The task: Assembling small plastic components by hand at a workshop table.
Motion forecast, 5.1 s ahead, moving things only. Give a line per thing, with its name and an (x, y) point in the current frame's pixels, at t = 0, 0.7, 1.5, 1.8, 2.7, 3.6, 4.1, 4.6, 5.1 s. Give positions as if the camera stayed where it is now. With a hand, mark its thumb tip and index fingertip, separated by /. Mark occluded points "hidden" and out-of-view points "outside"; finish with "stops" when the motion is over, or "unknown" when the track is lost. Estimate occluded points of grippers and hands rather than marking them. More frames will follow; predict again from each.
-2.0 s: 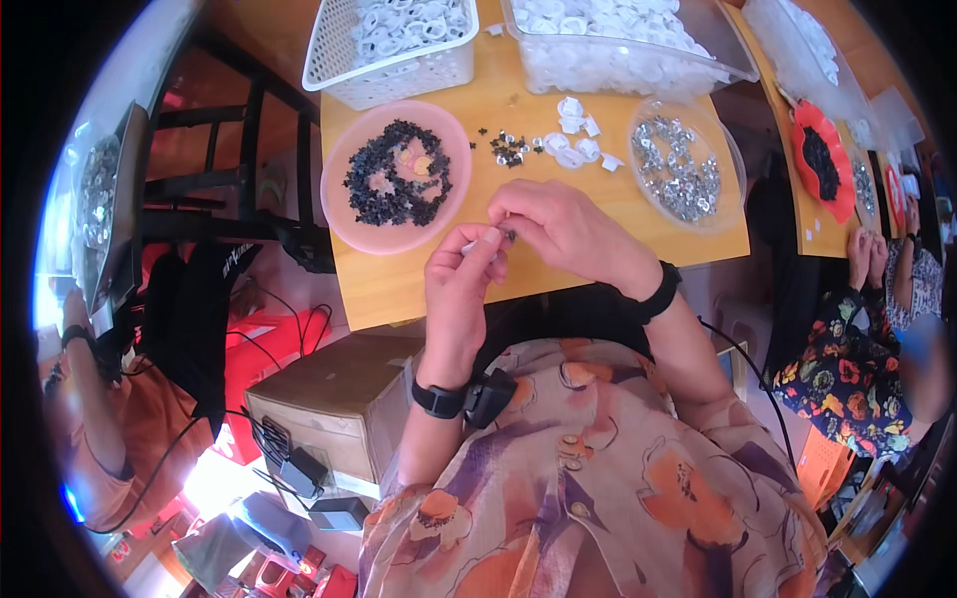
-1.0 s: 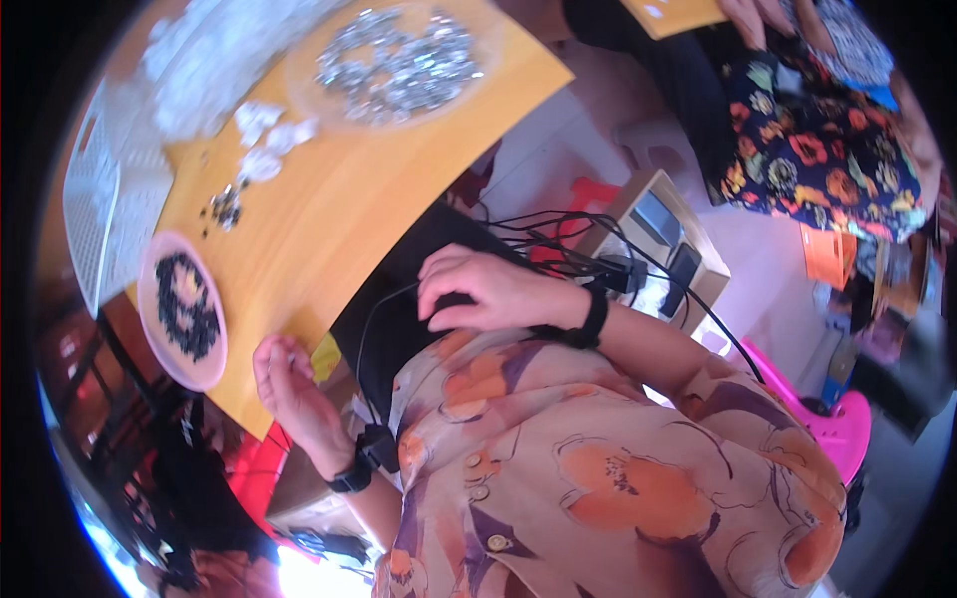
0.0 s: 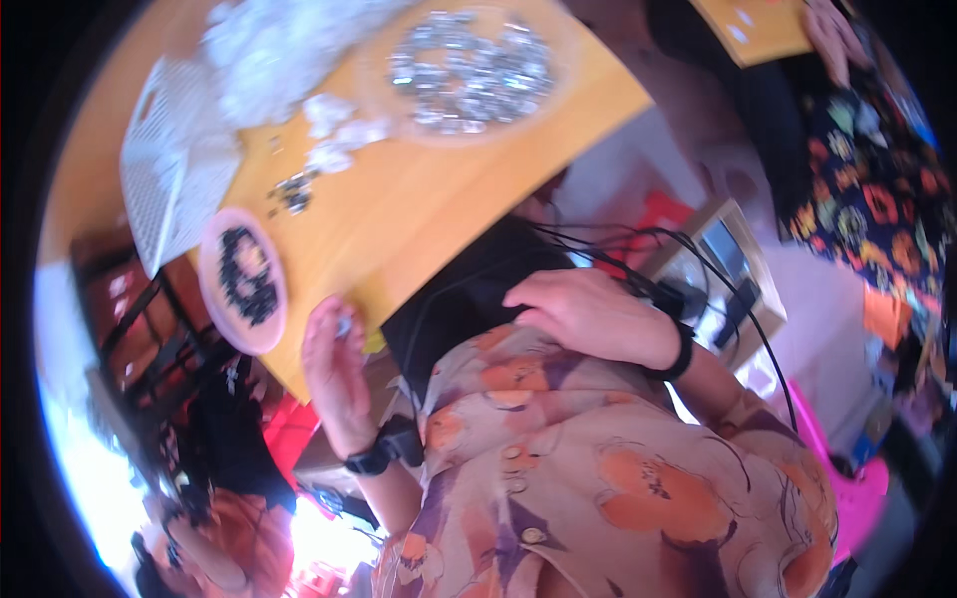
white round plastic cap: (344, 324) (303, 221) (338, 280) (348, 270) (311, 288) (309, 299) (314, 294) (347, 253) (338, 257)
small black plastic piece: hidden hidden (328, 244) (339, 237) (330, 246) (320, 262) (330, 260) stops
small silver metal clip: hidden hidden (328, 237) (308, 245) stops
left hand: (320, 318)/(332, 300) (312, 206)/(302, 209) (318, 258)/(329, 247) (326, 248)/(339, 237) (328, 257)/(326, 255) (328, 273)/(304, 257) (330, 265)/(314, 256) (316, 257)/(339, 219) (321, 266)/(340, 228)
right hand: (527, 326)/(523, 310) (470, 262)/(467, 246) (333, 238)/(339, 224) (329, 233)/(330, 227) (334, 235)/(346, 239) (336, 259)/(338, 248) (348, 268)/(336, 263) (342, 258)/(351, 255) (340, 257)/(350, 251)

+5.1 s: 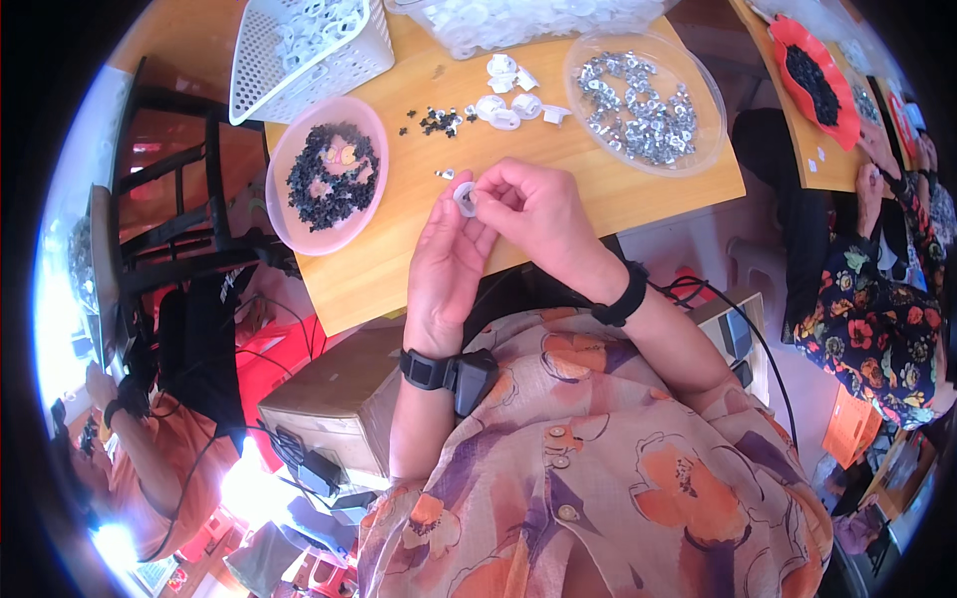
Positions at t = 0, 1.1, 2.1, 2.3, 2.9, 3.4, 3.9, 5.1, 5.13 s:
white round plastic cap: (504, 118) (504, 118) (504, 118) (509, 130) (494, 183) (446, 215) (423, 223) (440, 230) (443, 230)
small silver metal clip: (446, 175) (446, 175) (446, 175) (446, 175) (446, 175) (446, 175) (443, 173) (442, 200) (442, 199)
left hand: (445, 199)/(469, 176) (467, 218)/(466, 190) (498, 124)/(506, 105) (496, 131)/(493, 121) (476, 199)/(476, 191) (442, 230)/(443, 203) (410, 229)/(413, 204) (433, 213)/(441, 207) (429, 213)/(441, 204)
right hand: (479, 198)/(485, 198) (480, 213)/(483, 210) (515, 200)/(513, 197) (513, 198)/(511, 195) (501, 184)/(500, 182) (460, 207)/(458, 210) (453, 175)/(461, 172) (460, 209)/(466, 205) (461, 208)/(468, 204)

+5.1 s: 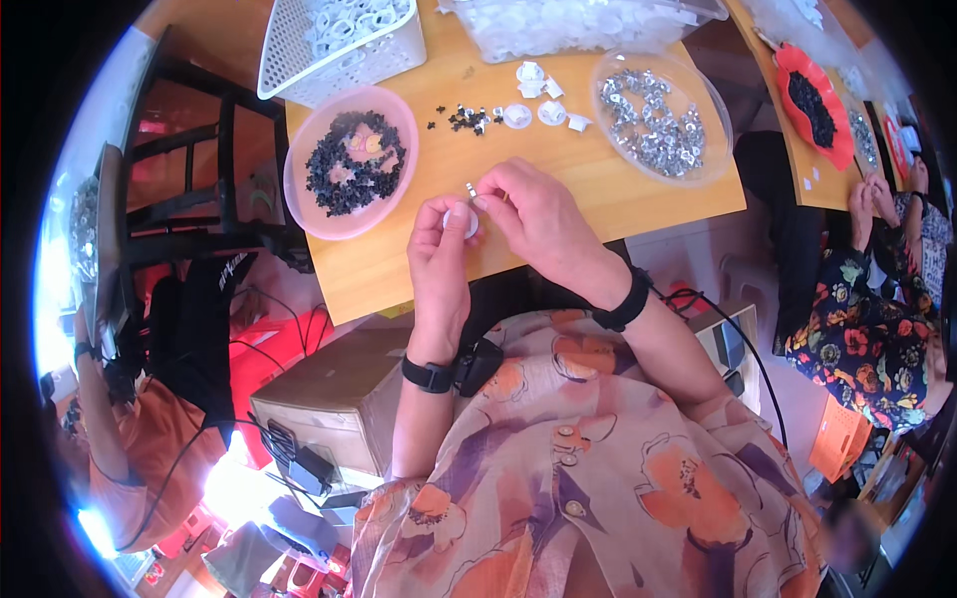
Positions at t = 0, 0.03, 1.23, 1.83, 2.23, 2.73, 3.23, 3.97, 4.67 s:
white round plastic cap: (462, 223) (465, 223) (465, 213) (459, 205) (449, 203) (450, 206) (449, 195) (456, 195) (461, 198)
small silver metal clip: (473, 191) (472, 190) hidden (461, 206) (454, 205) (456, 209) (456, 197) (458, 197) (463, 201)
left hand: (457, 206)/(465, 201) (453, 206)/(465, 198) (453, 215)/(461, 191) (437, 205)/(456, 176) (438, 205)/(446, 174) (441, 206)/(450, 180) (441, 198)/(446, 172) (454, 202)/(457, 178) (451, 203)/(457, 181)
right hand: (485, 204)/(491, 200) (487, 202)/(494, 199) (489, 220)/(475, 213) (467, 199)/(468, 199) (461, 198)/(462, 199) (461, 206)/(466, 201) (464, 197)/(467, 194) (471, 196)/(474, 195) (473, 192)/(470, 185)

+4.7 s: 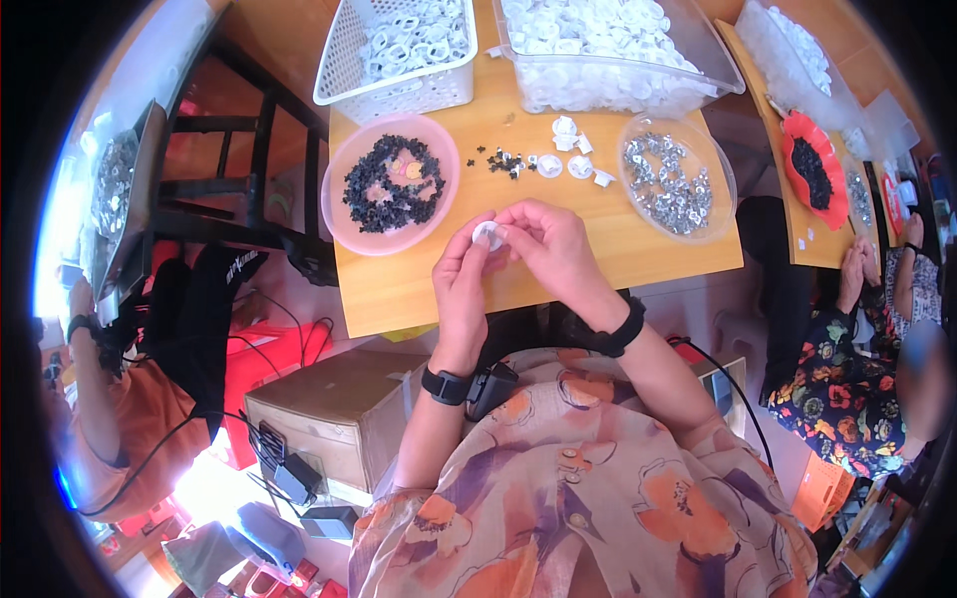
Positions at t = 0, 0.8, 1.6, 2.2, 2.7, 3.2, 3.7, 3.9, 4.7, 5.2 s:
white round plastic cap: (487, 235) (460, 264) (476, 259) (487, 255) (487, 256) (487, 255) (479, 253) (480, 256) (485, 256) (509, 237)
small black plastic piece: hidden hidden (505, 233) (511, 230) (512, 233) (509, 234) (515, 231) (513, 233) (524, 242) (535, 233)
left hand: (479, 238)/(486, 219) (452, 247)/(462, 236) (496, 238)/(495, 232) (499, 238)/(497, 230) (503, 242)/(502, 227) (504, 241)/(501, 230) (508, 239)/(507, 230) (506, 242)/(504, 233) (513, 246)/(514, 237) (495, 227)/(512, 212)
right hand: (502, 231)/(499, 224) (513, 227)/(497, 215) (534, 240)/(535, 235) (528, 239)/(525, 232) (529, 238)/(530, 234) (532, 236)/(534, 234) (531, 235)/(535, 232) (531, 234)/(532, 230) (542, 243)/(546, 235) (545, 234)/(539, 240)

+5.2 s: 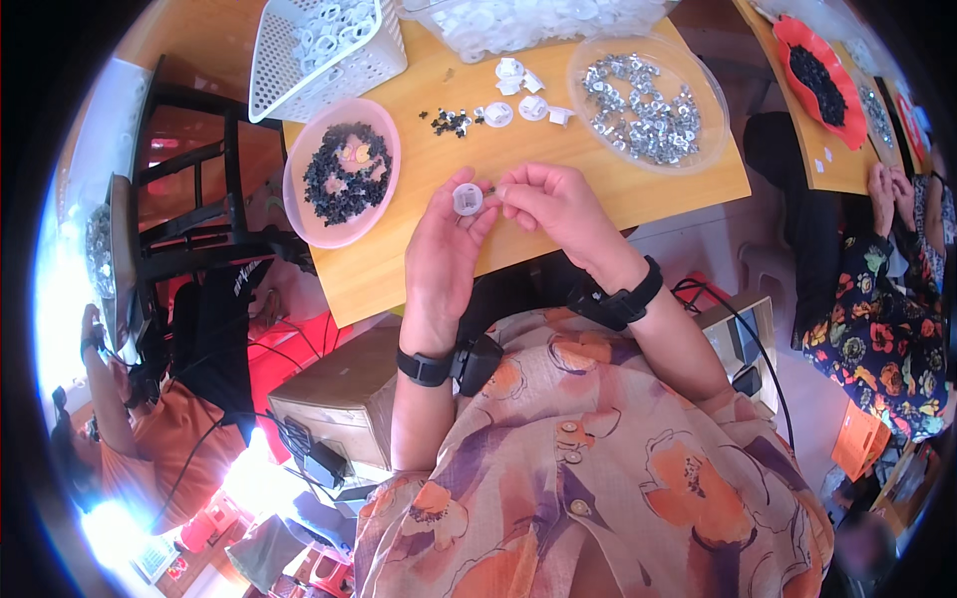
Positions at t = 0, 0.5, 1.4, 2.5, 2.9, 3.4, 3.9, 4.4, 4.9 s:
small black plastic piece: (492, 190) (491, 191) (496, 199) (483, 208) (482, 207) (481, 206) (480, 205) (475, 202) (471, 198)
left hand: (447, 192)/(470, 172) (483, 197)/(485, 187) (457, 199)/(486, 180) (473, 211)/(479, 184) (470, 216)/(476, 187) (466, 215)/(471, 191) (465, 210)/(479, 186) (463, 214)/(472, 189) (466, 207)/(469, 183)
right hand: (502, 189)/(499, 197) (503, 191)/(500, 206) (499, 203)/(506, 203) (498, 214)/(505, 208) (495, 217)/(500, 208) (490, 213)/(492, 206) (497, 207)/(503, 208) (489, 206)/(496, 202) (486, 199)/(488, 191)

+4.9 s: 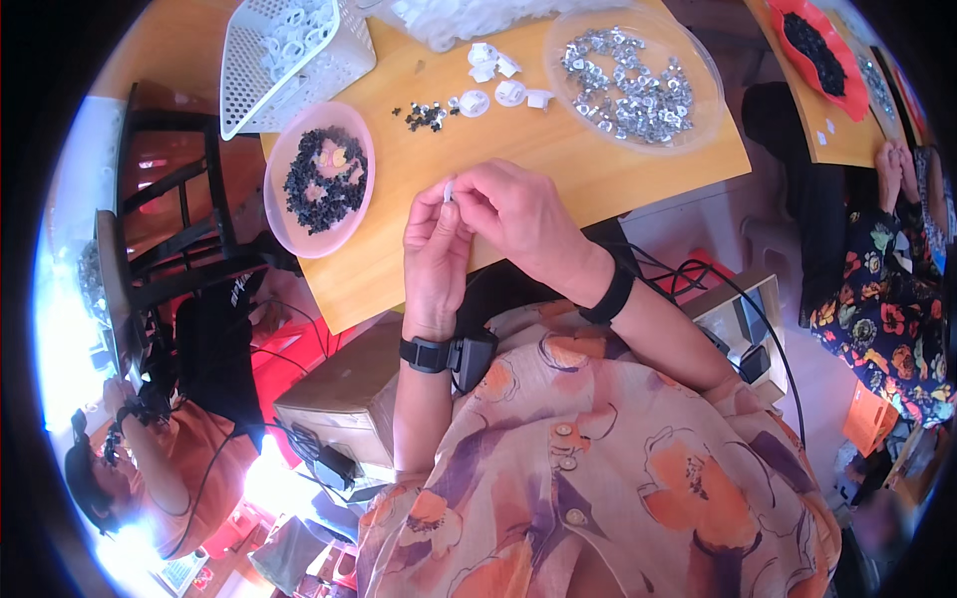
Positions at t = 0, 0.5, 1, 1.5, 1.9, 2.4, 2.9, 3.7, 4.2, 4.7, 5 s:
white round plastic cap: (474, 103) (474, 103) (474, 103) (474, 103) (474, 103) (475, 109) (432, 187) (428, 204) (440, 202) (471, 207) (466, 208)
small silver metal clip: hidden hidden hidden hidden hidden hidden (451, 104) (458, 101) (463, 135) (468, 177) (458, 177)
left hand: (447, 204)/(449, 178) (432, 203)/(449, 176) (428, 199)/(447, 169) (416, 173)/(441, 160) (427, 66)/(429, 59) (467, 117)/(464, 103) (411, 196)/(427, 169) (398, 209)/(410, 190) (410, 204)/(429, 181) (458, 189)/(469, 181) (452, 191)/(463, 187)
right hand: (466, 195)/(467, 187) (466, 196)/(456, 189) (493, 174)/(490, 168) (506, 178)/(503, 174) (504, 177)/(499, 171) (504, 182)/(501, 176) (507, 175)/(501, 168) (478, 94)/(464, 88) (506, 130)/(507, 130) (472, 179)/(468, 174) (471, 178)/(474, 173)

